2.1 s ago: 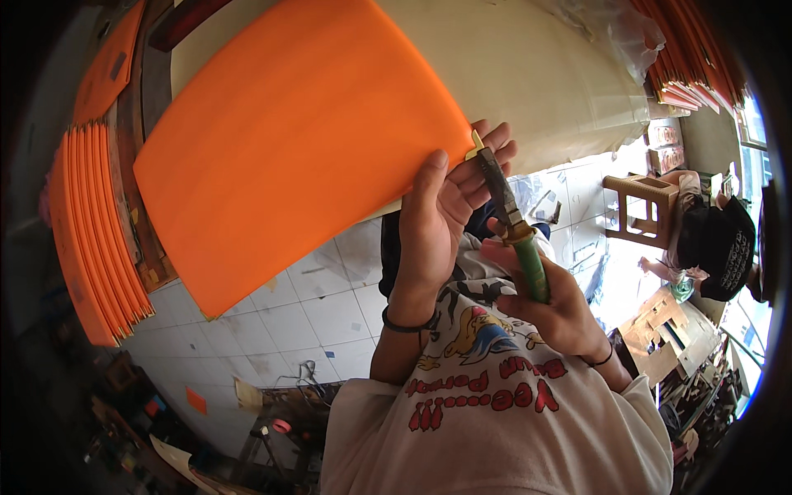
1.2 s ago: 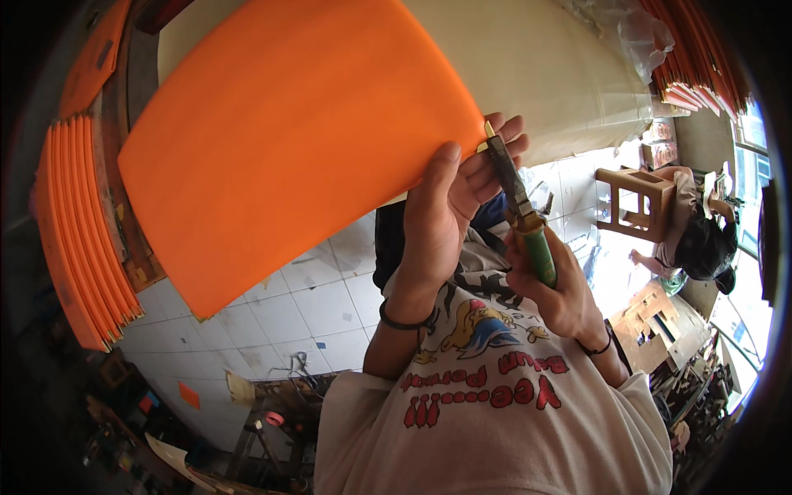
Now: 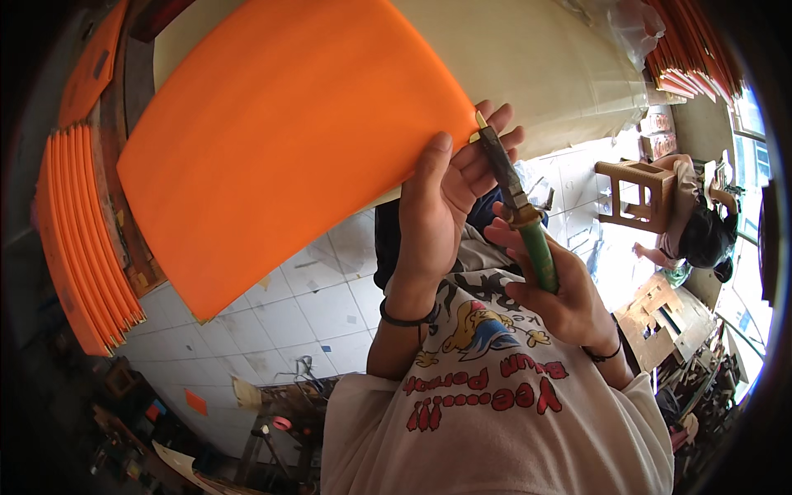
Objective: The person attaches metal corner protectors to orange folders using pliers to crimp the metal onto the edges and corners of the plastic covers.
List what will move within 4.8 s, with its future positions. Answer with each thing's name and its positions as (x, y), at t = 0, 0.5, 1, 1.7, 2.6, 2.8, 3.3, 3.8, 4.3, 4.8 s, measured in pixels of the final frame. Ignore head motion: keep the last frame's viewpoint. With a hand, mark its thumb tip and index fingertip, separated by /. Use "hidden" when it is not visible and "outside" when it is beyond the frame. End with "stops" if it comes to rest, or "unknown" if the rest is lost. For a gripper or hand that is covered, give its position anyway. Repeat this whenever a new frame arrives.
orange folder: (290, 139) (287, 138) hidden hidden (289, 142) (290, 143) (288, 143) (290, 145) (292, 119) (270, 138)
green-handled pliers: (521, 210) (525, 212) (525, 207) (526, 207) (517, 210) (519, 211) (518, 214) (515, 210) (498, 208) (521, 239)
right hand: (518, 293)/(495, 233) (522, 294)/(498, 235) (525, 272)/(511, 224) (525, 262)/(517, 236) (509, 288)/(490, 239) (507, 294)/(489, 239) (511, 290)/(491, 240) (511, 263)/(512, 245) (511, 268)/(511, 227) (550, 292)/(521, 257)

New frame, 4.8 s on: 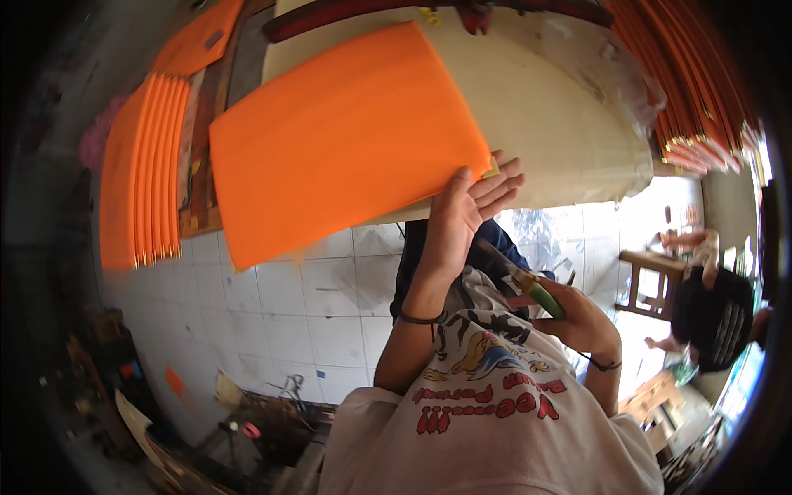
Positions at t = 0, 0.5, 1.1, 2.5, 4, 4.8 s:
orange folder: (344, 146) (373, 164) (365, 172) (381, 149) (386, 161) (389, 162)
green-handled pliers: (520, 277) (630, 226) (575, 235) (485, 282) (476, 295) (476, 298)
gold metal corner protector: (493, 170) (511, 252) hidden (410, 250) stops
left hand: (463, 163)/(494, 152) (473, 235)/(513, 233) (373, 306)/(375, 287) (407, 256)/(381, 239) (390, 248)/(375, 217) (409, 260)/(379, 214)
right hand: (538, 329)/(517, 293) (614, 279)/(605, 240) (574, 292)/(552, 261) (505, 337)/(469, 310) (494, 345)/(454, 319) (493, 344)/(464, 327)

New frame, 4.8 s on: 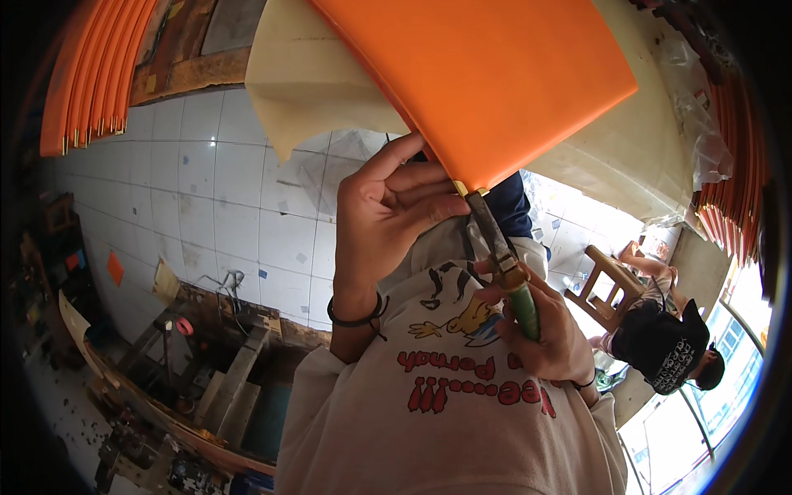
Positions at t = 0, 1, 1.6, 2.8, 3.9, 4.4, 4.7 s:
orange folder: (480, 64) (479, 68) (479, 72) (478, 69) (470, 58) (464, 40) (460, 36)
green-handled pliers: (509, 267) (508, 269) (511, 266) (511, 262) (518, 251) (509, 251) (508, 249)
right hand: (512, 325)/(487, 297) (511, 306)/(503, 266) (498, 313)/(505, 260) (509, 312)/(493, 290) (524, 291)/(520, 257) (509, 302)/(487, 277) (513, 291)/(512, 277)

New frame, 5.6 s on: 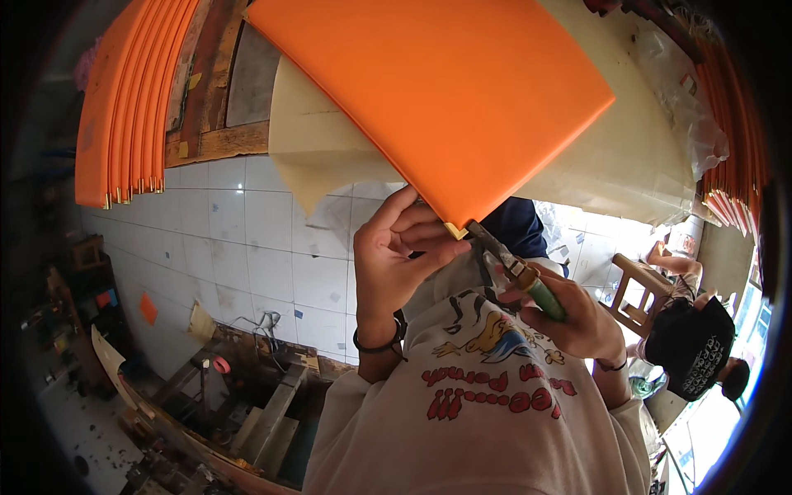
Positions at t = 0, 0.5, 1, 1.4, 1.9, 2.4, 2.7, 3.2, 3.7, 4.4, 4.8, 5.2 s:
orange folder: (439, 87) (440, 84) (444, 81) (455, 83) (448, 65) (445, 55) (444, 58) (443, 60) (445, 74) (462, 93) stops
green-handled pliers: (519, 270) (520, 273) (537, 272) (544, 261) (538, 253) (559, 229) (558, 228) (564, 224) (553, 247) (514, 278) (518, 276) (523, 272)
gold metal corner protector: (455, 231) (456, 229) (460, 225) (460, 228) (452, 221) (454, 214) (451, 211) (445, 215) (459, 215) (466, 218) stops
left hand: (461, 247)/(427, 174) (467, 230)/(393, 165) (472, 225)/(423, 162) (419, 237)/(417, 169) (459, 223)/(426, 175) (466, 216)/(432, 172) (462, 212)/(428, 166) (449, 212)/(422, 170) (469, 221)/(432, 169) (473, 238)/(450, 171) (477, 235)/(452, 169) (478, 233)/(453, 168)
right hand: (526, 319)/(513, 298) (527, 313)/(515, 296) (543, 314)/(527, 295) (547, 302)/(534, 283) (548, 298)/(532, 280) (558, 278)/(546, 257) (552, 276)/(542, 252) (549, 263)/(545, 248) (547, 303)/(549, 295) (515, 341)/(489, 296) (511, 344)/(488, 296) (529, 325)/(508, 298)

